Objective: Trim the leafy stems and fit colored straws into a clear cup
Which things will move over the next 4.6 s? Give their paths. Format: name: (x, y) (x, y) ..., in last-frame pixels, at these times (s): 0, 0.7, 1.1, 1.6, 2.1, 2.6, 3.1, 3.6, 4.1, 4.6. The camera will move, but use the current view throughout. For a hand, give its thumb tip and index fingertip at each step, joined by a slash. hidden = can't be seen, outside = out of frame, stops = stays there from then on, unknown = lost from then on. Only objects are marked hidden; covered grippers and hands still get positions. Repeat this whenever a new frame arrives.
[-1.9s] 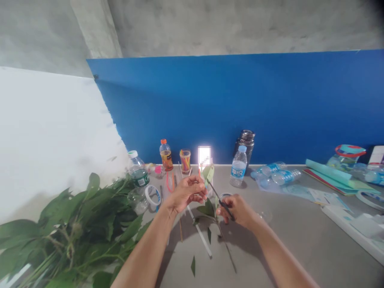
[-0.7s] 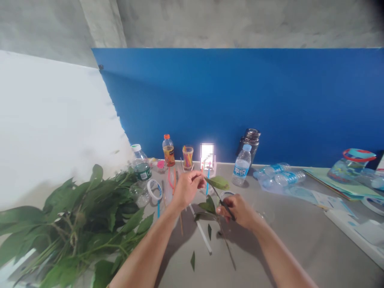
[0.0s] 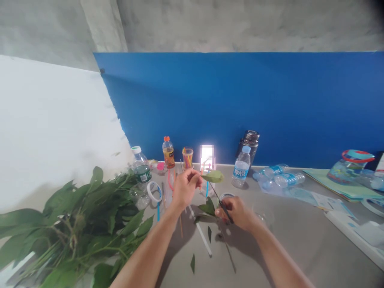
black-handled scissors: (222, 204) (242, 191) (234, 192) (235, 189) (235, 192) stops
trimmed green leaf: (213, 176) (230, 185) (217, 184) (206, 175) (214, 182) (187, 164) (189, 153) (186, 152) (189, 153) (190, 152)
left hand: (202, 174)/(201, 179) (230, 195)/(224, 198) (224, 189)/(221, 190) (215, 179)/(211, 181) (219, 184)/(215, 188) (194, 167)/(190, 168) (201, 157)/(196, 153) (198, 160)/(196, 154) (197, 158)/(195, 157) (196, 157)/(193, 159)
right hand: (215, 212)/(224, 218) (229, 192)/(230, 191) (221, 199)/(223, 198) (222, 194)/(225, 195) stops

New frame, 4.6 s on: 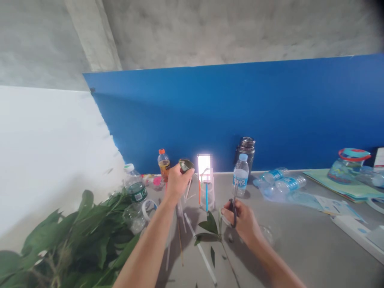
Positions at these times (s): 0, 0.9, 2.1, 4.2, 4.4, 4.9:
black-handled scissors: (233, 205) (234, 206) (234, 205) (232, 205) (233, 204) (242, 202)
trimmed green leaf: (186, 166) (188, 168) hidden (194, 170) stops
leafy stem: (220, 238) (220, 238) (220, 238) (220, 238) (222, 239) (230, 230)
right hand: (222, 210)/(225, 212) (223, 211)/(225, 212) (223, 211)/(225, 213) (223, 210)/(225, 213) (225, 208)/(227, 211) (230, 201)/(232, 203)

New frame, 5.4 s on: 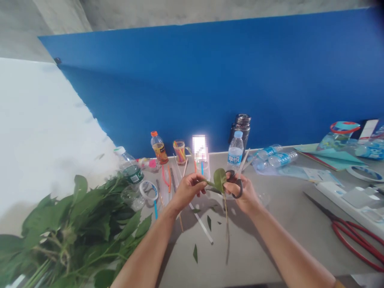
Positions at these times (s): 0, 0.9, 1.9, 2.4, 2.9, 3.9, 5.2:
black-handled scissors: (236, 178) (236, 180) (246, 170) (232, 180) (227, 186) (216, 198) (213, 199)
leafy stem: (223, 194) (222, 192) (222, 191) (220, 188) (224, 191) (213, 188) (213, 188)
trimmed green leaf: hidden hidden (211, 187) (213, 180) (214, 182) (198, 164) (196, 163)
left hand: (207, 182)/(204, 183) (227, 198)/(224, 202) (224, 192)/(218, 200) (222, 189)/(218, 190) (225, 193)/(223, 192) (202, 173)/(195, 179) (199, 172)/(193, 177)
right hand: (224, 184)/(225, 180) (223, 186)/(224, 184) (233, 171)/(236, 168) (219, 185)/(220, 183) unknown

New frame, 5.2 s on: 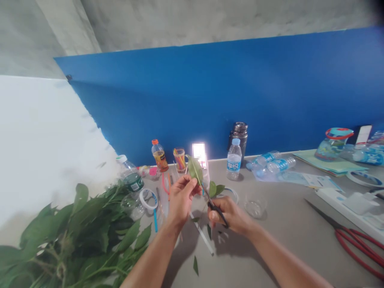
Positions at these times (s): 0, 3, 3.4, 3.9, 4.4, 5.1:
trimmed green leaf: (196, 170) (205, 179) (205, 176) (203, 177) (213, 200) (210, 199)
left hand: (199, 179)/(192, 185) (194, 182)/(193, 188) (197, 188)/(198, 194) (198, 192)/(195, 195) (192, 178)/(194, 191) (197, 184)/(197, 186)

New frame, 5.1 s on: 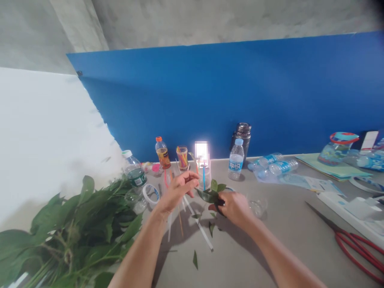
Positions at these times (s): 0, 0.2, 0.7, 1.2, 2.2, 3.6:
trimmed green leaf: (211, 197) (210, 204) (192, 168) (197, 172) (197, 171) (199, 177)
left hand: (199, 180)/(199, 183) (205, 199)/(206, 199) (196, 175)/(189, 179) (201, 177)/(196, 182) (201, 176)/(195, 183) (199, 180)/(195, 186)
right hand: (211, 206)/(218, 207) (212, 211)/(217, 210) (210, 204)/(218, 207) (206, 210)/(214, 218) (205, 211)/(217, 218) (211, 212)/(223, 221)

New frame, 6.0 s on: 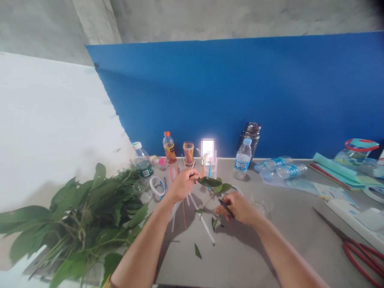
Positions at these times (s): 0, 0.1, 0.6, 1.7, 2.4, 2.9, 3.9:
black-handled scissors: (222, 202) (222, 202) hidden (239, 181) (243, 179) (256, 158) (234, 143)
trimmed green leaf: (210, 182) (210, 182) (211, 167) (229, 184) (226, 180) (240, 156) (224, 143)
left hand: (198, 176)/(200, 180) (198, 176)/(199, 181) (204, 173)/(200, 175) (220, 190)/(221, 192) (223, 188)/(217, 193) (204, 176)/(203, 181) (198, 178)/(195, 170)

